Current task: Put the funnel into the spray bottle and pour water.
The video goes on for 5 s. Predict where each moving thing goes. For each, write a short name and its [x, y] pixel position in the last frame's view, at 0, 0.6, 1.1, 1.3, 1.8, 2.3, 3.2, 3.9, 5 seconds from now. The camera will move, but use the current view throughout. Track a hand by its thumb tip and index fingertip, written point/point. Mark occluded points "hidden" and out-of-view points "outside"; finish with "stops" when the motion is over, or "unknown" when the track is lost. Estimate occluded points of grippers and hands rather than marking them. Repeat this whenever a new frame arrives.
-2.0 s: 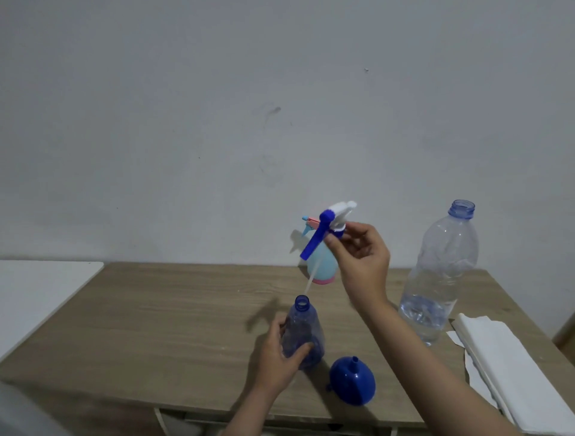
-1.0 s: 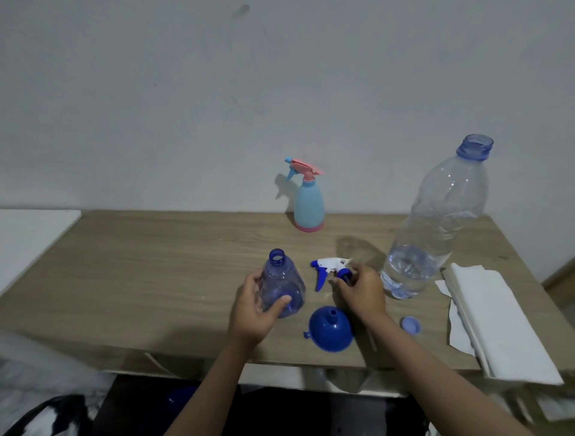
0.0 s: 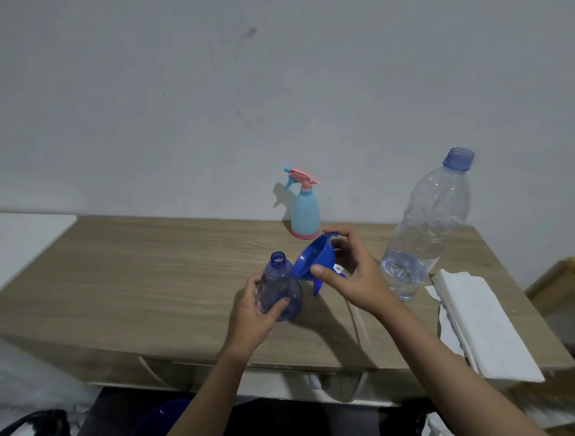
blue funnel: [315, 258] [284, 235] [277, 245] [277, 244] [277, 242] stops
large clear water bottle: [429, 225] [429, 225] [429, 225] [429, 225] [429, 225] [429, 225] [393, 261] [418, 297] [433, 286]
left hand: [291, 302]/[271, 276] [289, 301]/[272, 275] [291, 299]/[271, 275] [292, 299]/[273, 274] [298, 294]/[255, 271] [300, 251]/[253, 223] [290, 250]/[259, 224] stops
right hand: [311, 269]/[321, 233] [280, 253]/[304, 232] [272, 272]/[293, 233] [273, 274]/[293, 231] [319, 263]/[339, 234] [402, 215]/[483, 187] [353, 232]/[368, 158] [336, 272]/[315, 211] [331, 273]/[298, 223]

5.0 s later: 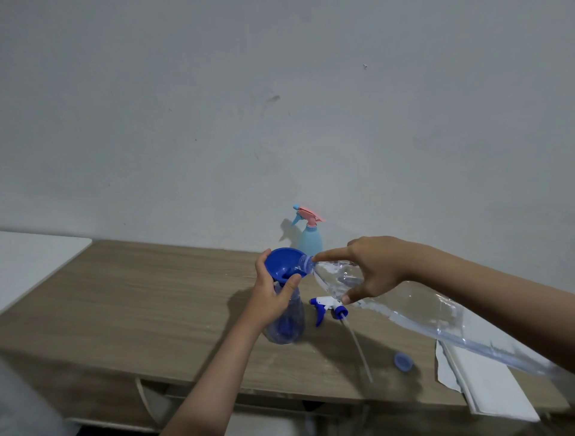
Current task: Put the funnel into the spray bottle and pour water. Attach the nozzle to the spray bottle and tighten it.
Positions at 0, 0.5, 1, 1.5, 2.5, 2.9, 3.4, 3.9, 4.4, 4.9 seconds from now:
white and blue spray nozzle: [328, 305] [328, 305] [328, 305] [328, 305] [328, 305] [328, 305] [328, 305] [328, 303] [332, 285] [345, 191]
blue funnel: [287, 265] [285, 265] [286, 265] [285, 265] [280, 265] [318, 264] [316, 356] stops
large clear water bottle: [427, 310] [424, 326] [408, 300] [407, 268] [406, 261] stops
left hand: [299, 275]/[272, 250] [298, 274]/[272, 249] [296, 275]/[271, 251] [296, 276]/[273, 251] [296, 307]/[283, 289] stops
right hand: [337, 295]/[309, 250] [338, 302]/[315, 251] [376, 268]/[397, 205] [392, 251]/[436, 214] [277, 286]/[265, 242] [308, 282]/[317, 248] [301, 365]/[326, 346] [338, 306]/[344, 298] [338, 290]/[348, 271] [336, 206]/[357, 196]

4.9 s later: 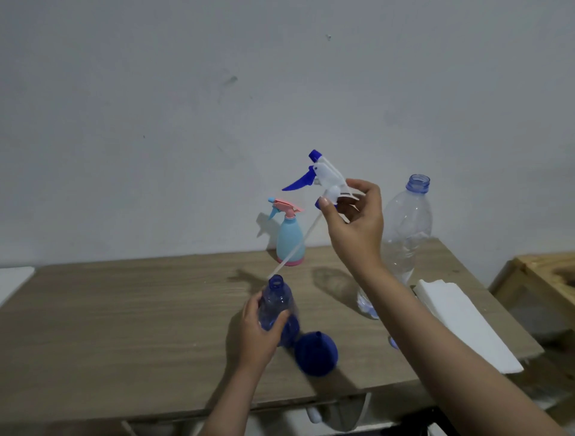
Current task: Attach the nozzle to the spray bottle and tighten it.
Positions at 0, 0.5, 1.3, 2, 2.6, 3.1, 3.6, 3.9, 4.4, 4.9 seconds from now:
white and blue spray nozzle: [327, 180] [293, 195] [268, 264] [268, 263] [282, 262] stops
right hand: [322, 199]/[344, 186] [293, 219]/[312, 198] [275, 285]/[281, 266] [277, 284]/[272, 273] [270, 289]/[278, 274] [266, 288]/[277, 270] [272, 292]/[280, 274] [273, 294]/[280, 275] [275, 291]/[277, 274] [266, 289]/[279, 277]

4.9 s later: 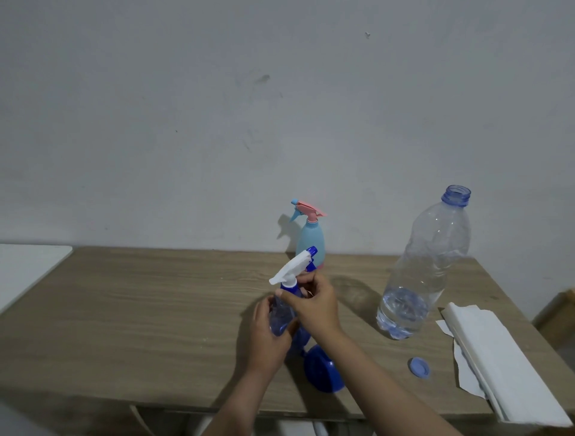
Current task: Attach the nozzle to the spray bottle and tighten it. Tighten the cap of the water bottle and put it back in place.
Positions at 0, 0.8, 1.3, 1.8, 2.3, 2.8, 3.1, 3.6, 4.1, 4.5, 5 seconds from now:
white and blue spray nozzle: [294, 267] [295, 267] [289, 266] [230, 319] [233, 328] [258, 251] [248, 228] [252, 204] [260, 203] stops
translucent blue spray bottle: [285, 320] [283, 316] [278, 328] [261, 385] [265, 399] [269, 347] [259, 297] [265, 242] stops
light blue bottle cap: [419, 367] [419, 367] [419, 367] hidden hidden hidden hidden hidden hidden hidden [457, 336]
left hand: [299, 318]/[282, 295] [292, 323]/[283, 300] [276, 334]/[259, 298] [171, 370]/[141, 345] [177, 374]/[153, 363] [265, 356]/[237, 306] [265, 309]/[246, 275] [267, 255]/[256, 237] [275, 259]/[253, 238] [353, 280]/[322, 244] [448, 278]/[409, 243]
right hand: [278, 293]/[293, 282] [283, 292]/[286, 281] [275, 273]/[282, 260] [221, 332]/[226, 342] [225, 339]/[230, 348] [251, 244]/[261, 246] [250, 229]/[256, 229] [263, 205]/[262, 201] [272, 218]/[274, 202] [386, 341]/[388, 328] [436, 337]/[441, 331]

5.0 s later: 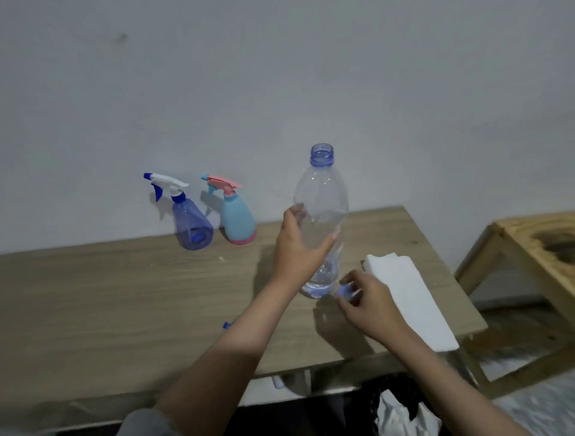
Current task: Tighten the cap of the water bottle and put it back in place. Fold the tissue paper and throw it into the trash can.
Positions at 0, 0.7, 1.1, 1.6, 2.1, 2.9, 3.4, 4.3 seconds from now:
blue funnel: [228, 326] [228, 326] [228, 326] [228, 326] [228, 326] [228, 326] [249, 323] [288, 227]
large clear water bottle: [321, 222] [316, 227] [320, 227] [321, 228] [321, 228] [321, 226] [321, 218] [322, 167]
light blue bottle cap: [344, 291] [323, 152] [328, 154] [324, 156] [328, 157] [320, 156] [326, 150] [324, 107]
left hand: [339, 237]/[304, 207] [331, 238]/[303, 211] [332, 238]/[305, 212] [332, 238]/[305, 212] [333, 240]/[305, 213] [294, 279]/[252, 254] [262, 337]/[234, 311] [295, 236]/[281, 222]
right hand: [336, 294]/[341, 287] [317, 156]/[319, 149] [314, 164]/[322, 146] [304, 163]/[316, 151] [300, 165]/[325, 156] [308, 232]/[333, 189] [304, 274]/[326, 249] [312, 215]/[332, 192]

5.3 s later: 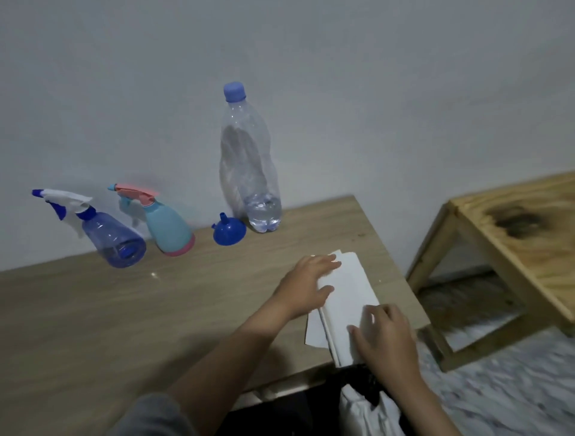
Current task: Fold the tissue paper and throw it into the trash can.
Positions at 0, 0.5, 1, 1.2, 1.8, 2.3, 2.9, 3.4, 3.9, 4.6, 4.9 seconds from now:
white tissue sheet: [348, 304] [348, 304] [348, 307] [350, 310] [371, 299] [358, 299] [325, 299] [222, 299] [47, 345] outside outside
left hand: [331, 286]/[338, 261] [332, 291]/[335, 280] [347, 272]/[354, 272] [352, 262]/[358, 262] [347, 220]/[355, 222] [330, 196]/[336, 198] [306, 213]/[313, 213] [170, 262]/[178, 256] outside/[0, 324] outside outside
right hand: [350, 332]/[363, 318] [360, 321]/[364, 317] [365, 316]/[369, 308] [373, 308]/[378, 298] [403, 273]/[401, 270] [403, 246]/[400, 252] [352, 272]/[347, 277] [190, 313]/[176, 304] outside outside outside

